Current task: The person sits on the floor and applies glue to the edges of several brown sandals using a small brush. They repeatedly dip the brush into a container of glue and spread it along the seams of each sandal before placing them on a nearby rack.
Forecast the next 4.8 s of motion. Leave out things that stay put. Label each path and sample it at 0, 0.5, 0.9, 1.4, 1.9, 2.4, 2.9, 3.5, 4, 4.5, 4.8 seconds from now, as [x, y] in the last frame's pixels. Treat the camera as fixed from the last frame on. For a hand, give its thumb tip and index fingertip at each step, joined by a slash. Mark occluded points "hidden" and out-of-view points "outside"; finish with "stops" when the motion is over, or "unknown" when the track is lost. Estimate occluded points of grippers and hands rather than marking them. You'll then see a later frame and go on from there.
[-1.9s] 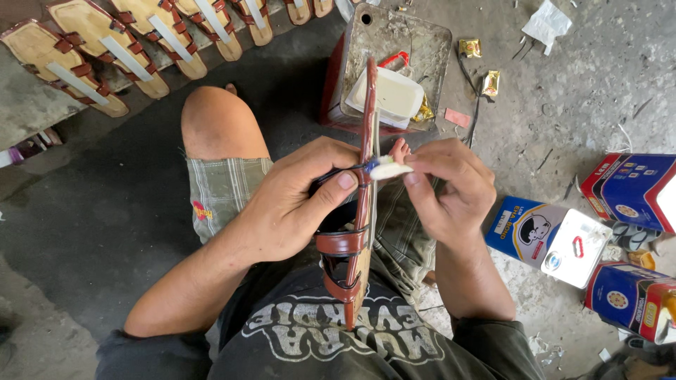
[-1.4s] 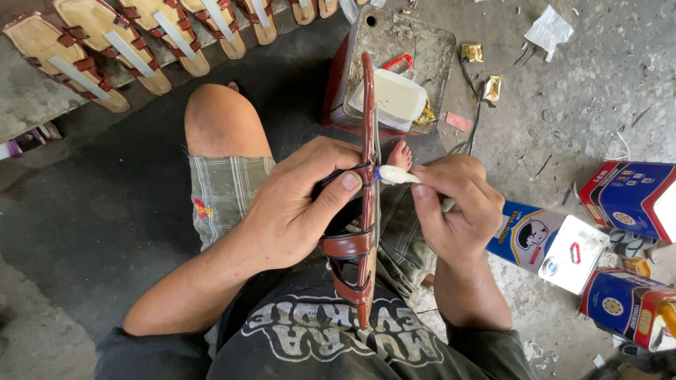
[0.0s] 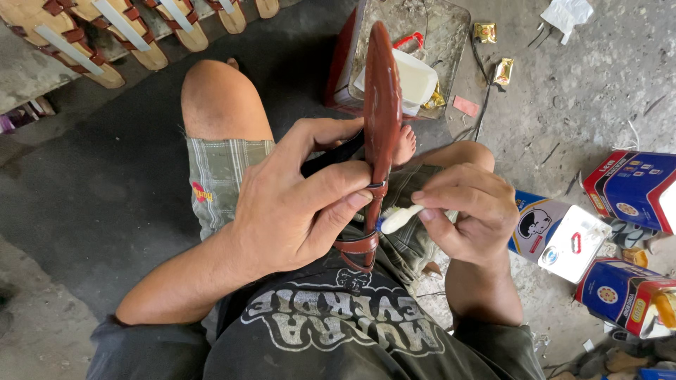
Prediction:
blue and white toothbrush: [408, 213] [407, 180] [447, 94] [408, 177] [383, 215] [382, 220] [388, 222] [388, 227] [381, 247] [383, 210] [419, 117]
brown strappy sandal with tan underside: [377, 169] [344, 179] [329, 170] [338, 163] [343, 165] [343, 165] [345, 169] [346, 166] [343, 169] [353, 176] [342, 154]
left hand: [366, 192]/[373, 171] [317, 141]/[336, 140] [307, 135]/[322, 137] [316, 140]/[329, 133] [325, 152]/[336, 141] [323, 150]/[333, 139] [328, 153]/[338, 142] [329, 152]/[336, 143] [322, 143]/[332, 135] [331, 151]/[348, 151] [298, 142]/[320, 117]
right hand: [422, 200]/[427, 196] [417, 178]/[420, 170] [421, 85]/[423, 82] [414, 183]/[415, 174] [391, 211]/[392, 203] [390, 214]/[392, 208] [399, 216]/[403, 210] [396, 220]/[400, 214] [393, 232]/[395, 227] [389, 206]/[395, 200] [406, 139]/[384, 134]

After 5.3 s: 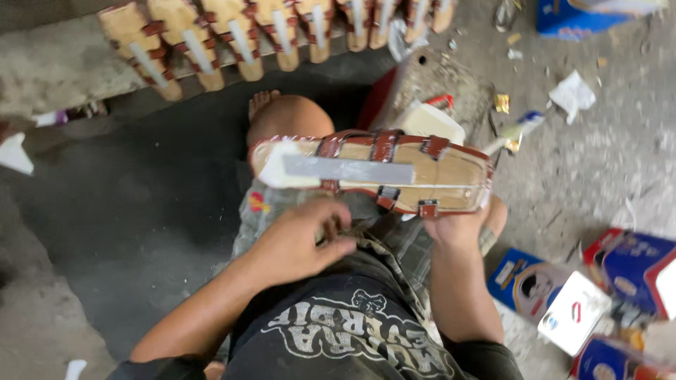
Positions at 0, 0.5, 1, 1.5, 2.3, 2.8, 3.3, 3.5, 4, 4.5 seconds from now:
blue and white toothbrush: [507, 136] [373, 124] [331, 118] [355, 138] [374, 146] [300, 168] [454, 203] [459, 207] [475, 151] [434, 201]
brown strappy sandal with tan underside: [372, 172] [297, 172] [71, 143] [67, 92] [93, 89] stops
brown strappy sandal with tan underside: hidden hidden hidden hidden outside [116, 152] [379, 171] [392, 180] [382, 185] [395, 172]
left hand: [346, 245]/[343, 219] [241, 201]/[206, 147] [109, 148]/[34, 156] [94, 107]/[28, 111] outside [174, 219]/[165, 196] [311, 148]/[360, 105] [372, 145]/[404, 124] [386, 214]/[367, 156] [385, 221]/[386, 195]
right hand: [465, 172]/[455, 154] [309, 172]/[343, 154] [301, 128]/[321, 125] [330, 154]/[341, 156] [351, 161]/[361, 161] [273, 190]/[284, 185] [409, 238]/[432, 227] [431, 225]/[440, 223] [461, 146]/[456, 139] [445, 215]/[446, 204]

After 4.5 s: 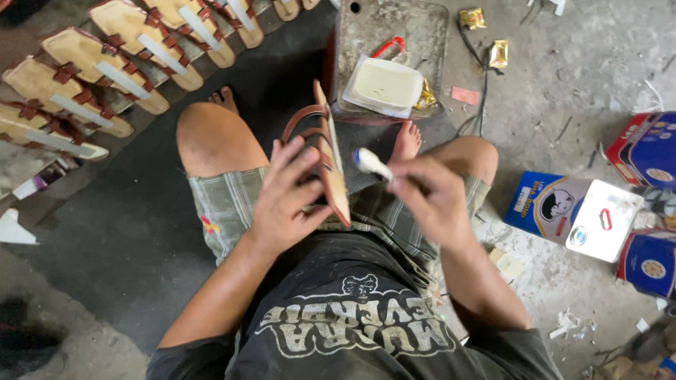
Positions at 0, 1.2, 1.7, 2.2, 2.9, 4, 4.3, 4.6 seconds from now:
blue and white toothbrush: [382, 170] [373, 217] [374, 211] [376, 216] [383, 217] [371, 218] [375, 209] [368, 215]
brown strappy sandal with tan underside: [327, 153] [335, 178] [346, 206] [339, 207] [341, 223] [318, 237] stops
left hand: [334, 204]/[317, 182] [345, 230]/[330, 203] [350, 254]/[329, 188] [351, 253]/[326, 167] [339, 256]/[329, 151] [295, 208]/[307, 143] [306, 206]/[322, 145] [302, 208]/[314, 142]
right hand: [396, 182]/[395, 170] [382, 220]/[383, 211] [388, 210]/[388, 201] [385, 215]/[388, 209] [394, 210]/[398, 204] [384, 205]/[388, 204] [390, 198]/[395, 196] [378, 207]/[384, 203]

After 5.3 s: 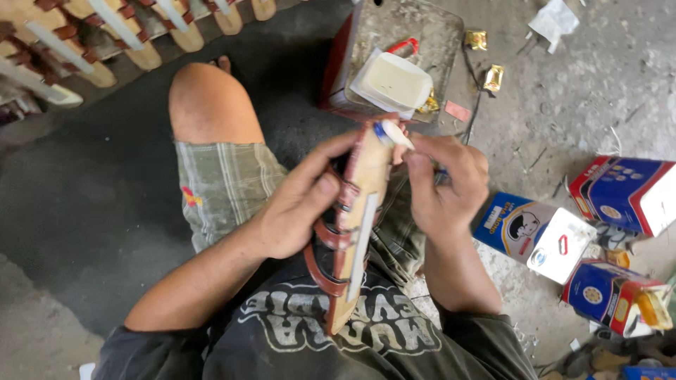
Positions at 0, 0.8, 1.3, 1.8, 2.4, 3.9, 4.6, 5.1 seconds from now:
blue and white toothbrush: [400, 137] [444, 104] [387, 193] [395, 193] [396, 202] [417, 175] [392, 212] [396, 216]
brown strappy sandal with tan underside: [355, 222] [335, 189] [359, 198] [363, 203] [366, 208] [350, 172] [355, 166] [347, 158]
left hand: [332, 181]/[360, 133] [311, 156]/[312, 120] [348, 186]/[337, 124] [353, 189]/[340, 127] [356, 201]/[347, 137] [338, 220]/[312, 101] [352, 228]/[315, 98] [350, 217]/[299, 95]
right hand: [410, 156]/[415, 153] [432, 98]/[432, 95] [400, 195]/[400, 185] [406, 197]/[411, 191] [410, 201]/[413, 194] [426, 179]/[427, 170] [403, 207]/[408, 203] [406, 211]/[415, 205]

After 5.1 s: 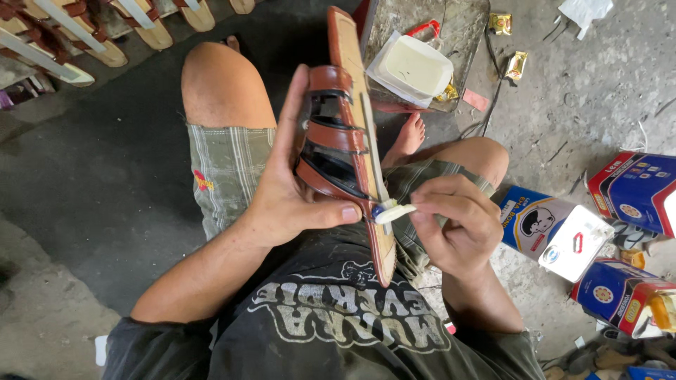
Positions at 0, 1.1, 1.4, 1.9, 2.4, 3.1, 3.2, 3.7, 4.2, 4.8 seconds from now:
blue and white toothbrush: [404, 210] [454, 266] [453, 196] [447, 95] [451, 132] [390, 200] [390, 207] [406, 180] [436, 156] [447, 141]
brown strappy sandal with tan underside: [355, 148] [347, 134] [386, 126] [359, 130] [347, 133] [363, 139] [362, 137] [381, 179] [394, 183] [387, 196]
left hand: [357, 212]/[305, 78] [341, 171]/[290, 83] [369, 172]/[324, 82] [368, 162]/[345, 98] [342, 165]/[328, 149] [356, 173]/[362, 184] [355, 171]/[363, 176] [367, 205]/[379, 168] [374, 210]/[398, 144] [386, 202]/[416, 121]
right hand: [415, 205]/[425, 199] [402, 250]/[425, 224] [421, 158]/[440, 161] [444, 95]/[446, 83] [449, 134]/[445, 125] [399, 207]/[400, 197] [398, 213]/[401, 205] [414, 190]/[420, 179] [444, 165]/[449, 157] [457, 147]/[466, 141]

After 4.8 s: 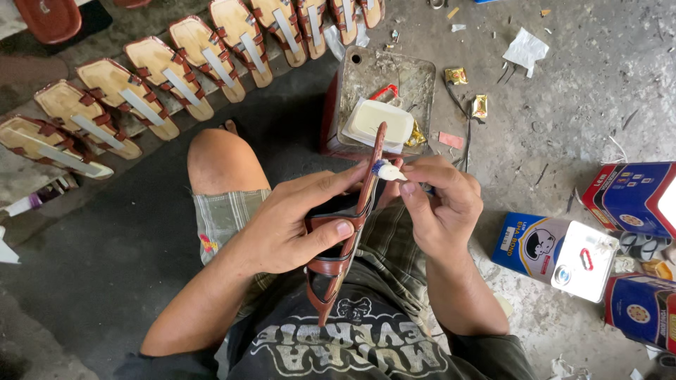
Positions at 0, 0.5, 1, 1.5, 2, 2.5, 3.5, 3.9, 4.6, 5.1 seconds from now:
blue and white toothbrush: [396, 175] [389, 192] [383, 188] [375, 208] [380, 207] [382, 231] [421, 130] [426, 164] [366, 244] [367, 245]
brown strappy sandal with tan underside: [349, 224] [344, 226] [345, 225] [342, 226] [346, 224] [338, 193] [330, 219] [318, 203] [326, 194] [324, 195]
left hand: [348, 229]/[360, 163] [347, 218]/[356, 153] [338, 209]/[352, 198] [333, 204]/[343, 198] [334, 201]/[344, 194] [335, 209]/[335, 193] [310, 185]/[325, 187] [299, 180]/[312, 178] [313, 189]/[321, 180] [310, 188]/[319, 181]
right hand: [405, 179]/[410, 173] [400, 190]/[404, 188] [397, 187]/[402, 183] [390, 200]/[397, 200] [396, 199]/[400, 197] [395, 220]/[400, 216] [401, 124]/[399, 120] [410, 162]/[412, 158] [377, 236]/[377, 232] [381, 241]/[379, 235]

